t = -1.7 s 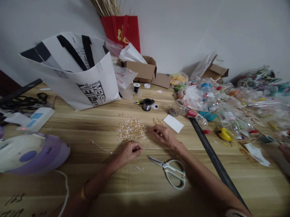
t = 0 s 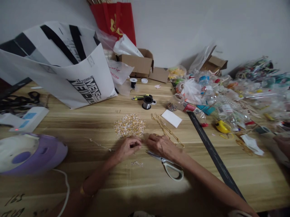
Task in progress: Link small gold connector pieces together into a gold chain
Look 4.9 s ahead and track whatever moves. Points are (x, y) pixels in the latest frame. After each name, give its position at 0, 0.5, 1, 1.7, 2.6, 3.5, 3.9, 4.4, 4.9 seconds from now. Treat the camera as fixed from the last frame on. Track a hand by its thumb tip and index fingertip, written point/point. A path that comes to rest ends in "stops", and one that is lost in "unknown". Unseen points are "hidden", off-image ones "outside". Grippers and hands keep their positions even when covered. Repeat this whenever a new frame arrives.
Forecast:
right hand: (151, 145)/(149, 146) (145, 145)/(145, 145) (151, 143)/(152, 145) (144, 148)/(141, 148) (154, 148)/(155, 151) (155, 154)/(154, 150) (143, 147)/(143, 147) stops

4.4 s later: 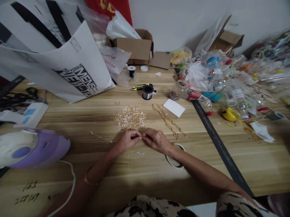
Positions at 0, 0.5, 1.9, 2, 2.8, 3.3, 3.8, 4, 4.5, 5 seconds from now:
right hand: (144, 138)/(143, 139) (144, 137)/(143, 138) (147, 132)/(143, 132) (148, 132)/(142, 128) (144, 134)/(141, 129) (143, 134)/(141, 127) (143, 134)/(140, 127) (143, 134)/(141, 127) (148, 129)/(145, 125) (143, 138)/(141, 137)

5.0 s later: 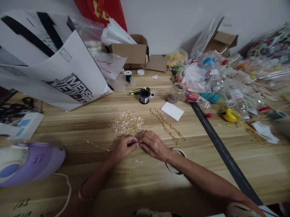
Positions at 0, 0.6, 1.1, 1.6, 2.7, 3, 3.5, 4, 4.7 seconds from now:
right hand: (140, 146)/(139, 146) (141, 144)/(139, 145) (142, 142)/(141, 144) (142, 142)/(142, 145) (140, 153)/(138, 153) (139, 153)/(139, 154) (142, 148)/(143, 151) (143, 146)/(144, 148) (143, 146)/(144, 148)

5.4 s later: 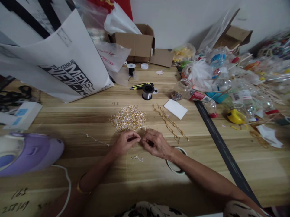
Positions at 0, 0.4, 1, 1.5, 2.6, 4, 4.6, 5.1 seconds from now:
right hand: (144, 142)/(145, 145) (144, 141)/(145, 144) (142, 142)/(144, 144) (142, 142)/(143, 144) (140, 142)/(142, 138) (143, 141)/(142, 144) (144, 140)/(142, 142) (146, 137)/(144, 140)

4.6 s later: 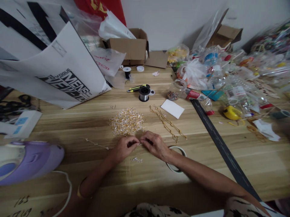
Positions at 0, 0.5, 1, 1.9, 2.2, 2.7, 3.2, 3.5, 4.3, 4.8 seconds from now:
short gold chain with beads: (140, 144) (138, 144) (131, 143) stops
left hand: (139, 144)/(140, 146) (138, 144)/(139, 147) (131, 133)/(131, 134) (132, 130)/(133, 132) stops
right hand: (142, 141)/(140, 143) (144, 139)/(142, 142) (145, 138)/(142, 139) (145, 137)/(143, 138) (145, 136)/(143, 138) (145, 136)/(142, 137) (145, 137)/(143, 139) (145, 137)/(143, 139) (145, 137)/(143, 139) (145, 137)/(142, 135)

